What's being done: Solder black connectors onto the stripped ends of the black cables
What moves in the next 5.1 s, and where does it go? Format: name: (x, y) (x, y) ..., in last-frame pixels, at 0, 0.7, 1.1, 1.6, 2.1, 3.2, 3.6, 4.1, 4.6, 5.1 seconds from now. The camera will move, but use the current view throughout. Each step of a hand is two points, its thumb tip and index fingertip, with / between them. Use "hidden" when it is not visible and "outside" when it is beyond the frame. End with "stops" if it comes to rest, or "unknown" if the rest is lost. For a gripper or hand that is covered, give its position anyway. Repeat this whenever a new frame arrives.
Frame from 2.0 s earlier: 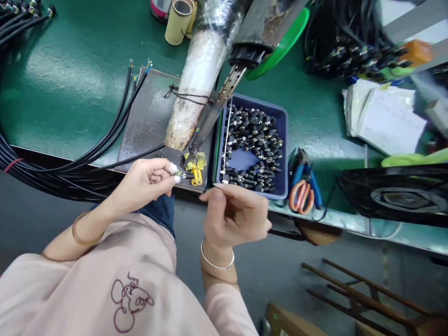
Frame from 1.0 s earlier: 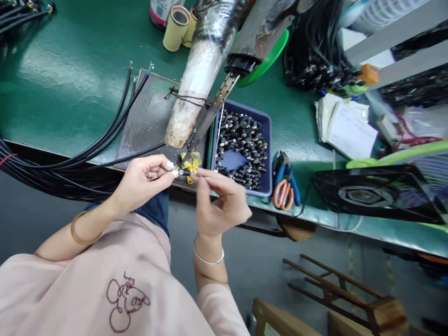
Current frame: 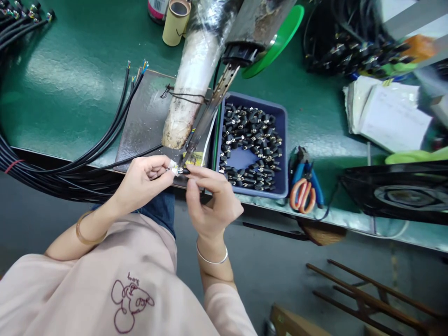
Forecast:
black cable with stripped end: (157, 171) (154, 183) (153, 181) (154, 180) (156, 173) stops
small black connector: (185, 171) (183, 181) (184, 178) (186, 176) (184, 166) stops
left hand: (174, 174)/(168, 182) (175, 183)/(173, 190) (173, 183)/(173, 185) (178, 180)/(173, 188) (176, 170)/(172, 177) (176, 170)/(173, 177) (174, 169)/(174, 177) (177, 170)/(169, 179) (178, 171)/(170, 180) (174, 170)/(173, 178)
right hand: (189, 183)/(190, 185) (185, 183)/(183, 179) (180, 182)/(179, 184) (219, 190)/(228, 182) (187, 177)/(187, 182) (187, 174)/(187, 181) (186, 175)/(186, 181) (185, 173)/(185, 177) (185, 177)/(185, 181) (184, 176)/(184, 184)

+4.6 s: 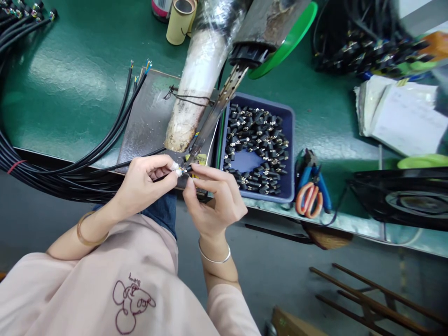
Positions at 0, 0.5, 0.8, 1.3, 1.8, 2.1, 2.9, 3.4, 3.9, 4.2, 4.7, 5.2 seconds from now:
black cable with stripped end: (160, 175) (159, 175) (160, 178) (160, 175) (161, 186) (159, 190) (158, 187) (160, 185) (159, 187) (159, 188) (161, 196) hidden
small black connector: (188, 169) (187, 170) (187, 172) (187, 170) (190, 182) (194, 189) (191, 176) (190, 168) (189, 166) (189, 167) (190, 187) hidden
thin silver solder wire: (212, 141) (211, 141) (211, 142) (212, 141) (221, 143) (214, 143) (215, 142) (215, 139) (208, 140) (212, 140) (216, 144) (256, 109)
left hand: (180, 174)/(172, 183) (177, 173)/(176, 181) (177, 177)/(173, 185) (176, 173)/(178, 182) (183, 186)/(182, 188) (181, 192)/(182, 197) (173, 182)/(175, 191) (173, 177)/(181, 181) (172, 178)/(183, 177) (172, 179)/(182, 179) (175, 192)/(178, 197) (144, 166)/(157, 159)
right hand: (188, 180)/(188, 185) (187, 179)/(187, 187) (188, 181)/(188, 189) (187, 178)/(186, 185) (193, 184)/(193, 185) (199, 181)/(201, 186) (189, 184)/(191, 186) (187, 182)/(188, 189) (187, 180)/(186, 185) (186, 182)/(187, 192) (202, 187)/(204, 188) (255, 167)/(265, 175)

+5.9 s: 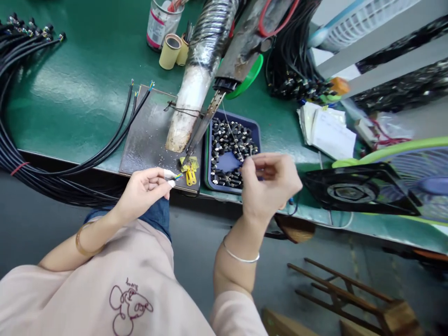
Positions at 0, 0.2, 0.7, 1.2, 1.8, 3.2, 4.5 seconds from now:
black cable with stripped end: (157, 181) (157, 179) (159, 182) (160, 180) (162, 179) (163, 173) (162, 182)
small black connector: hidden hidden (202, 176) (192, 178) (191, 176) (187, 165) (186, 176)
thin silver solder wire: (231, 131) (213, 147) (216, 143) (210, 144) stops
left hand: (177, 186)/(174, 183) (178, 183)/(174, 178) (175, 182)/(179, 183) (179, 180)/(181, 177) (179, 180)/(178, 179) (178, 171)/(178, 176) (177, 182)/(177, 186)
right hand: (245, 160)/(249, 168) (206, 180)/(211, 190) (200, 184)/(202, 184) (193, 186)/(193, 185) (190, 186)/(191, 187) (186, 177)/(186, 182) (189, 180)/(188, 181)

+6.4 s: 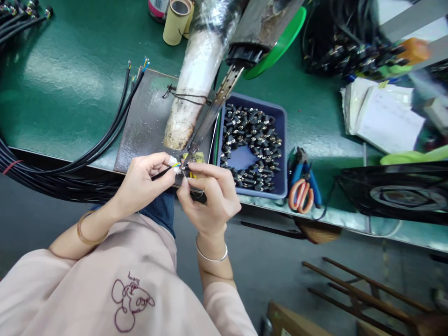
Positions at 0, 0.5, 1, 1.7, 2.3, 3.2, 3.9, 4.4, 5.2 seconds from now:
black cable with stripped end: (160, 174) (156, 177) (156, 183) (155, 183) (156, 182) (158, 174) (157, 171) (155, 175) (155, 177)
small black connector: (186, 168) (186, 173) (185, 185) (185, 183) (185, 180) (187, 165) (187, 165) (190, 172) (188, 176)
left hand: (177, 172)/(173, 178) (180, 178)/(172, 178) (178, 187)/(170, 195) (177, 182)/(169, 188) (178, 182)/(173, 187) (181, 173)/(171, 177) (183, 173)/(171, 175) (180, 178)/(173, 184) (173, 178)/(172, 185)
right hand: (185, 176)/(183, 187) (187, 181)/(188, 184) (187, 182)/(191, 192) (188, 189)/(187, 195) (187, 182)/(187, 187) (186, 173)/(187, 181) (184, 175)/(183, 182) (205, 179)/(206, 178) (193, 177)/(191, 175)

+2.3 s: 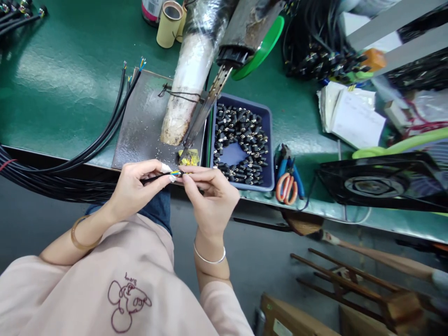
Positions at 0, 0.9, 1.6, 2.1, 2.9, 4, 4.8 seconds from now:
black cable with stripped end: (154, 177) (155, 170) (155, 167) (153, 171) (153, 173) (152, 171) (151, 177)
small black connector: (182, 175) (183, 160) (183, 161) (186, 166) (185, 171) (183, 163) (187, 174)
left hand: (175, 177)/(170, 182) (177, 168)/(168, 172) (179, 168)/(168, 170) (177, 173)/(170, 179) (170, 173)/(169, 180) (178, 167)/(170, 168) (176, 176)/(169, 181)
right hand: (183, 177)/(184, 182) (183, 168)/(183, 176) (181, 170)/(180, 176) (200, 173)/(201, 171) (189, 172)/(187, 170) (182, 175)/(182, 181) (185, 178)/(184, 172)

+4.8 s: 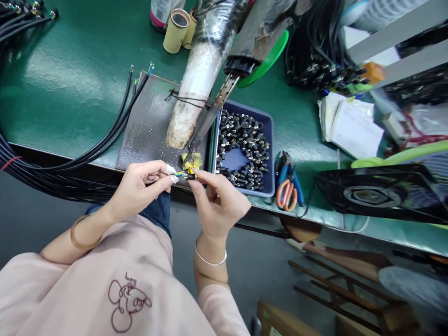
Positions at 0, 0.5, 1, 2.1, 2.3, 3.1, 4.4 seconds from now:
black cable with stripped end: (155, 178) (156, 180) (157, 182) (158, 178) (159, 176) (161, 173) (161, 171)
small black connector: (191, 176) (189, 176) (190, 179) (189, 174) (188, 171) (187, 168) (186, 168)
left hand: (181, 179)/(173, 183) (179, 180)/(171, 183) (183, 181)/(174, 182) (176, 176)/(175, 177) (176, 173)/(174, 177) stops
right hand: (189, 181)/(188, 174) (193, 188)/(185, 176) (193, 190)/(185, 178) (194, 180)/(196, 182) (187, 176)/(186, 180) (186, 177)/(188, 183) (184, 177)/(184, 185)

